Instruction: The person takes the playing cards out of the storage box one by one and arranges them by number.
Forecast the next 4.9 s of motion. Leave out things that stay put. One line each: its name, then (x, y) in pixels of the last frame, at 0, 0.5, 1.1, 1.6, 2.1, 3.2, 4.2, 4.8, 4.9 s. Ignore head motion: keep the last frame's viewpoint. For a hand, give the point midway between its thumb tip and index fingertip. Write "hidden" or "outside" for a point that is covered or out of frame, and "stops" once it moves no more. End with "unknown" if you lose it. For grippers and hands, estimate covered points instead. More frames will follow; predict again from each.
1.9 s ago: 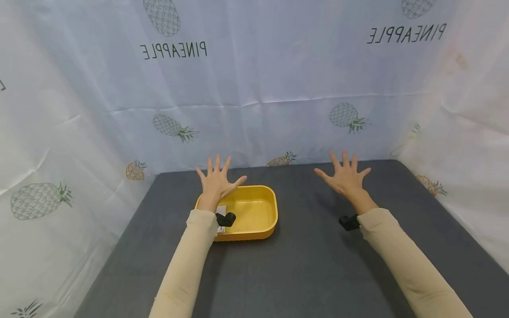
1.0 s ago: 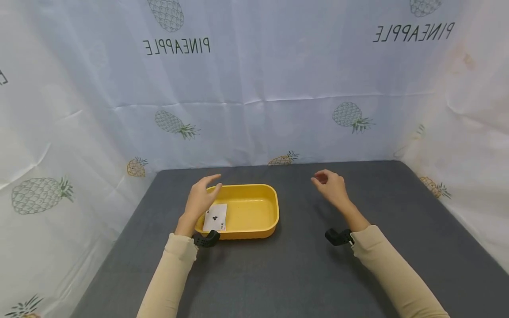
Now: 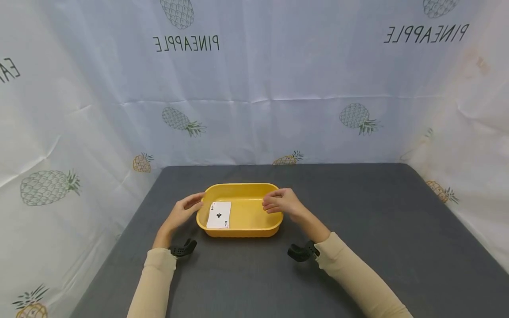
ace of clubs playing card: (219, 215) (219, 215) (219, 215) (218, 213) (223, 213) (277, 176) (301, 182) stops
right hand: (264, 201) (242, 208) (231, 212) (226, 211) (228, 212) (285, 178) (310, 182) (313, 183) (315, 183)

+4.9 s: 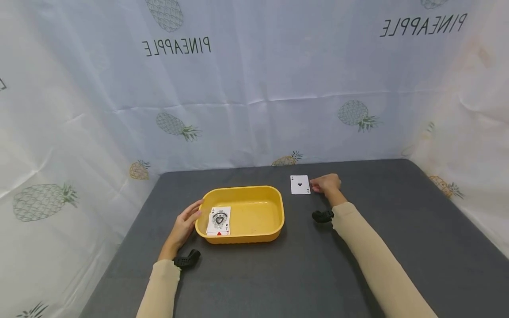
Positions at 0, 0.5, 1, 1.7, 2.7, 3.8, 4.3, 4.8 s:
ace of spades playing card: (220, 219) (220, 219) (220, 219) (220, 219) (216, 219) (223, 214) (228, 205) (247, 191)
right hand: (314, 183) (300, 185) (270, 195) (236, 212) (223, 219) (230, 218) (235, 209) (256, 193)

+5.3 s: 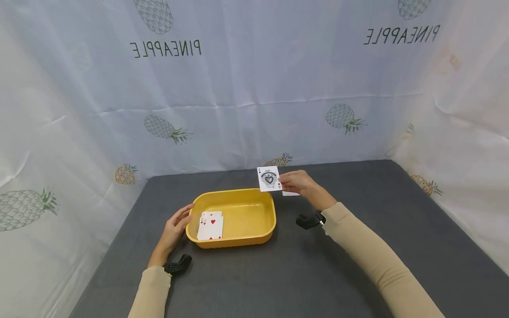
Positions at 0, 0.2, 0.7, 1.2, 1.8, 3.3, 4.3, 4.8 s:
ace of spades playing card: (269, 178) (284, 177) (311, 181) (318, 184) stops
right hand: (280, 180) (294, 178) (322, 182) (330, 185) (334, 185) (254, 204) (222, 222) (216, 223)

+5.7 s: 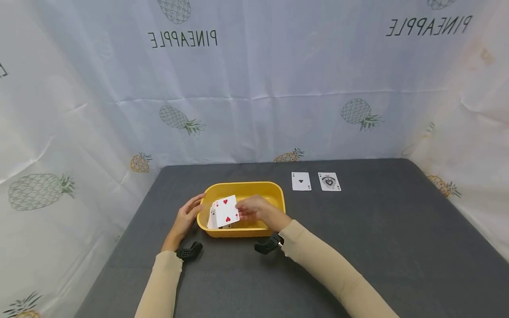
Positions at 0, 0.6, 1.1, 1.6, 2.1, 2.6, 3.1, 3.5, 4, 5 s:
two of hearts playing card: (227, 210) (247, 201) (276, 198) (302, 199) (305, 209) stops
right hand: (234, 210) (255, 201) (285, 198) (310, 202) (314, 210) (314, 211) (316, 211) (305, 207) (277, 206) (238, 215)

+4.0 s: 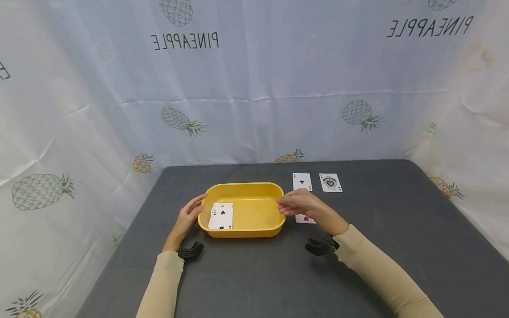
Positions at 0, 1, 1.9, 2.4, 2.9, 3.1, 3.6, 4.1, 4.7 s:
two of spades playing card: (222, 219) (222, 219) (220, 219) (219, 218) (220, 215) (224, 215) (238, 207) (250, 204) (278, 202)
right hand: (278, 206) (238, 215) (228, 215) (224, 218) (226, 215) (231, 215) (246, 207) (260, 203) (290, 205)

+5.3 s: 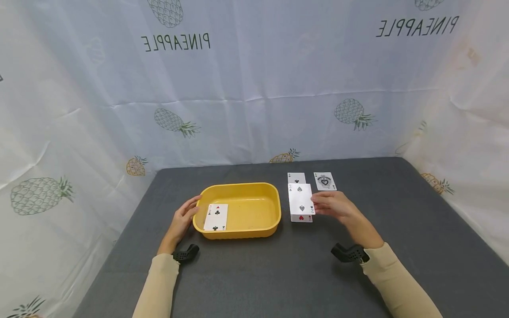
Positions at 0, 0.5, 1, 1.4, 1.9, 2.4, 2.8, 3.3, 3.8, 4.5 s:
two of spades playing card: (301, 199) (316, 200) (325, 203) (331, 205) (331, 208) stops
right hand: (312, 201) (326, 202) (334, 205) (340, 207) (341, 211) (344, 213) (343, 211) (311, 209) (277, 208) (239, 215)

